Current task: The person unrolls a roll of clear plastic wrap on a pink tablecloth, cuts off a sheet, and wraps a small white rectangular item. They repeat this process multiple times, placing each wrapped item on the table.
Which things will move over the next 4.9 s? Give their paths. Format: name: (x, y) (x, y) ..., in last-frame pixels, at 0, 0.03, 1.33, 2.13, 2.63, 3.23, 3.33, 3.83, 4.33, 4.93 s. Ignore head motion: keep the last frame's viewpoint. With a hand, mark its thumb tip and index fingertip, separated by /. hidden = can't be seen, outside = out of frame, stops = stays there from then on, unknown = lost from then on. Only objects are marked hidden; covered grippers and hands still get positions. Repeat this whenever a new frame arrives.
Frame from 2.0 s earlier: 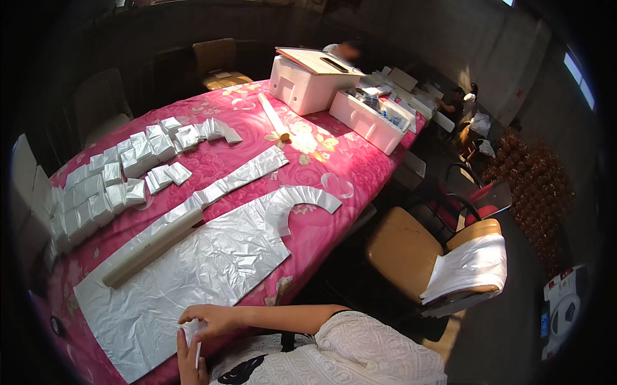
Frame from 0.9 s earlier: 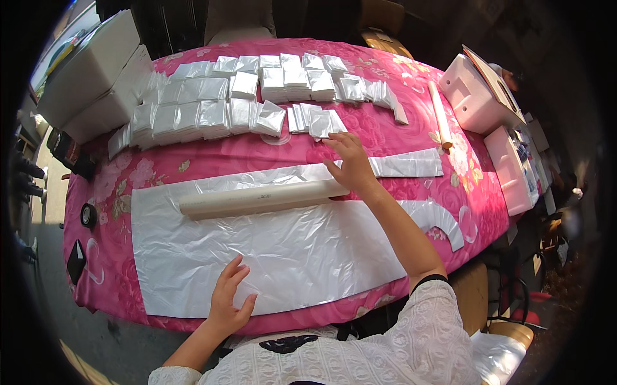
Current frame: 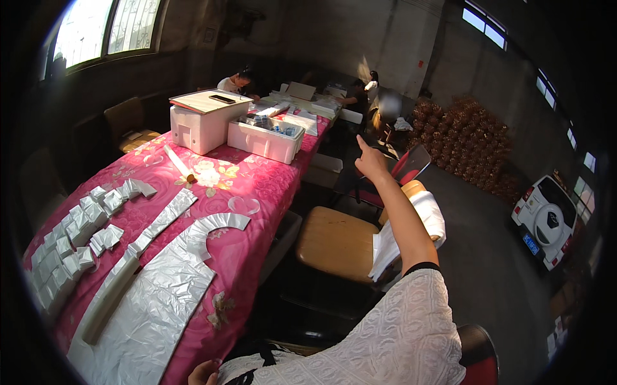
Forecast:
white plastic tube: (108, 296) (108, 296) (108, 296) (108, 296) (108, 296) (108, 296) (108, 296) (135, 322) (151, 333) (151, 329)
left hand: (216, 374)/(212, 363) (216, 374)/(212, 362) (208, 383)/(202, 373) (205, 384)/(200, 374) outside/(191, 377) (167, 382)/(159, 369) (157, 376)/(150, 365) (160, 370)/(152, 358) (164, 344)/(138, 326) (170, 339)/(131, 323)
right hand: (359, 164)/(358, 137) (377, 156)/(376, 130) (392, 154)/(391, 129) (333, 189)/(332, 178) (237, 321)/(216, 315) (154, 311)/(135, 300) (134, 299)/(116, 282) (168, 330)/(152, 310) (178, 308)/(166, 289) (184, 284)/(175, 269)

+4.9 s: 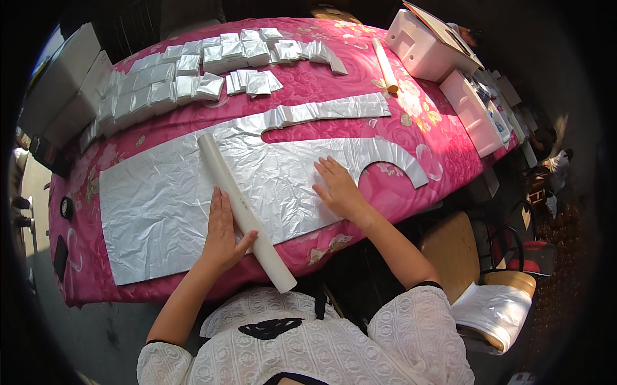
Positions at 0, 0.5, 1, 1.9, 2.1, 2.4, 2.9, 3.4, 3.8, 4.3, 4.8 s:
white plastic tube: (243, 212) (255, 208) (258, 208) (247, 208) (248, 209) (248, 209) (248, 209) (259, 211) (269, 210) stops
thin translucent white plastic bag: (253, 193) (253, 193) (272, 181) (226, 212) (221, 210) (222, 205) (218, 198) (201, 199) (200, 198) (204, 198) (205, 195)
left hand: (254, 235)/(222, 191) (271, 229)/(249, 182) (274, 224)/(256, 181) (201, 235)/(205, 238) (155, 240)/(157, 242) (136, 244)/(138, 245) (124, 240)/(118, 222) (240, 222)/(229, 193) (249, 217)/(244, 188) (259, 219)/(250, 189) (259, 221)/(250, 191)
right hand: (319, 188)/(322, 166) (392, 159)/(399, 145) (402, 160)/(404, 152) (257, 267)/(250, 247) (284, 245)/(287, 230) (300, 201)/(295, 179) (405, 172)/(406, 160) (271, 273)/(285, 268) (285, 275)/(299, 270) (261, 189)/(285, 208) (342, 92)/(330, 88)

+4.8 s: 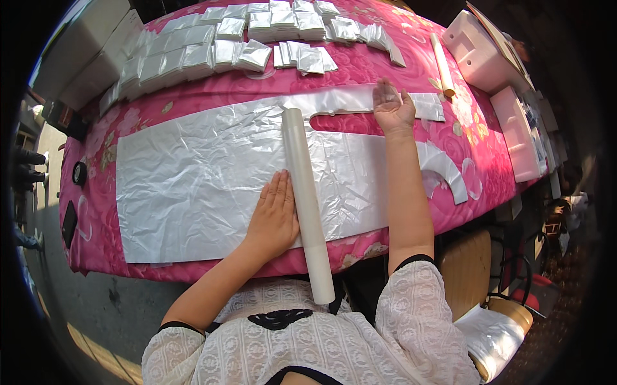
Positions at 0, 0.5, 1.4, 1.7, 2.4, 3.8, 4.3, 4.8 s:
white plastic tube: (307, 203) (307, 203) (307, 206) (226, 217) (140, 220) (208, 203) (215, 252) (212, 264)
thin translucent white plastic bag: (236, 173) (218, 171) (213, 178) (179, 190) (137, 181) (210, 154) (227, 209) (234, 198)
left hand: (293, 212)/(289, 179) (304, 211)/(299, 179) (291, 217)/(278, 172) (156, 233)/(150, 203) (166, 286)/(139, 271) (197, 244)/(216, 239) (197, 296)/(225, 297) (195, 308)/(218, 303)
right hand: (402, 88)/(391, 82) (205, 78)/(199, 73) (322, 222)/(306, 189) (205, 287)/(186, 260) (125, 230)/(113, 208) (188, 204)/(200, 189) (244, 143)/(248, 148) (267, 130)/(273, 135)

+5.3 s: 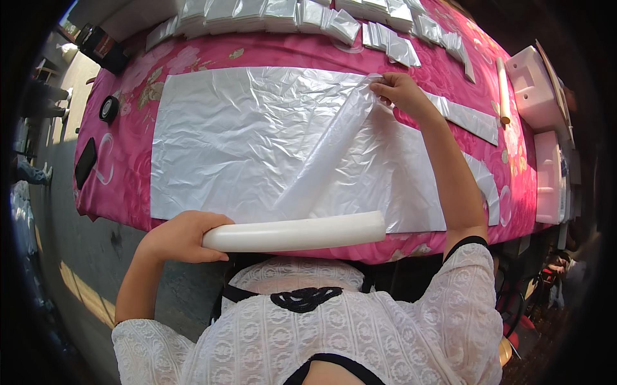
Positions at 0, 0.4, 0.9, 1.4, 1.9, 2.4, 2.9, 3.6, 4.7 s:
white plastic tube: (294, 234) (304, 170) (305, 169) (381, 110) (310, 104) (311, 94) stops
thin translucent white plastic bag: (326, 151) (322, 140) (317, 140) (316, 163) (309, 168) (309, 177) (312, 185) (313, 147) (315, 187)
left hand: (226, 261)/(235, 234) (304, 247)/(314, 204) (316, 263)/(318, 215) (309, 258)/(319, 213) (309, 252)/(324, 229) (290, 258)/(304, 246) (291, 226)/(305, 197) (310, 204)/(308, 160) (290, 216)/(306, 192)
right hand: (371, 86)/(373, 91) (344, 89)/(346, 92) (330, 179)/(326, 146) (413, 162)/(416, 134) (339, 113)/(326, 89) (332, 208)/(307, 195) (326, 202)/(309, 189) (320, 164)/(326, 168) (331, 199)/(321, 190)

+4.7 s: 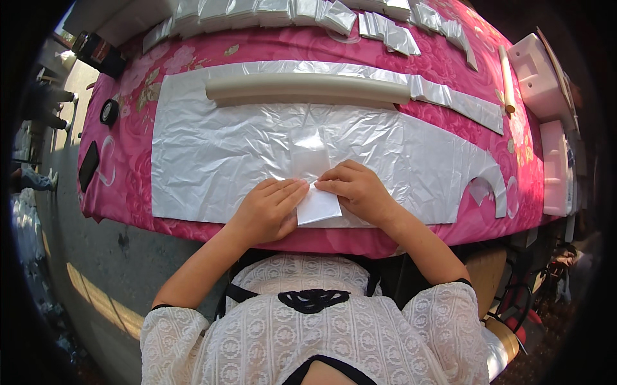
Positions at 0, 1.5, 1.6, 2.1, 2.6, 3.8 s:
white plastic tube: (308, 88) (308, 88) (308, 88) (308, 88) (308, 88) (320, 160)
thin translucent white plastic bag: (314, 180) (320, 159) (315, 156) (350, 101) (377, 59) (404, 41)
left hand: (291, 210)/(307, 185) (332, 185)/(303, 127) (324, 188)/(294, 131) (257, 256)/(263, 251) (279, 229)/(282, 208) (326, 190)/(321, 145)
right hand: (333, 191)/(322, 182) (333, 174)/(345, 162) (324, 167)/(334, 147) (239, 257)/(235, 219) (389, 62)/(386, 65) (349, 213)/(355, 184)

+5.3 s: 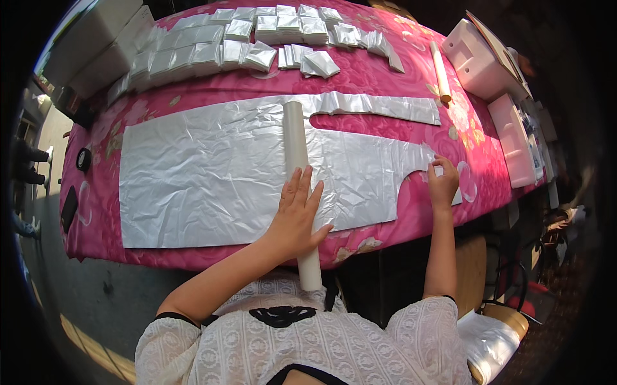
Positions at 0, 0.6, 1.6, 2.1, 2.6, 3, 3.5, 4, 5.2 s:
white plastic tube: (301, 194) (298, 195) (301, 197) (301, 195) (301, 195) (301, 195) (301, 195) (301, 195) (145, 204)
thin translucent white plastic bag: (270, 173) (244, 181) (229, 174) (228, 168) (207, 185) (200, 170) (219, 169) (220, 170) (147, 165)
left hand: (326, 224)/(319, 182) (176, 202)/(179, 203) (286, 204)/(285, 172) (287, 205)/(284, 174) (293, 204)/(287, 173) (294, 206)/(289, 171) (288, 201)/(284, 169) (287, 202)/(282, 168) (155, 272)/(140, 260)
right hand: (429, 166)/(432, 163) (306, 262)/(318, 246) (306, 252)/(321, 257) (353, 86)/(342, 83) (167, 119)/(168, 106) (149, 240)/(136, 199) (326, 163)/(313, 144) (381, 154)/(394, 123) (120, 218)/(107, 198)

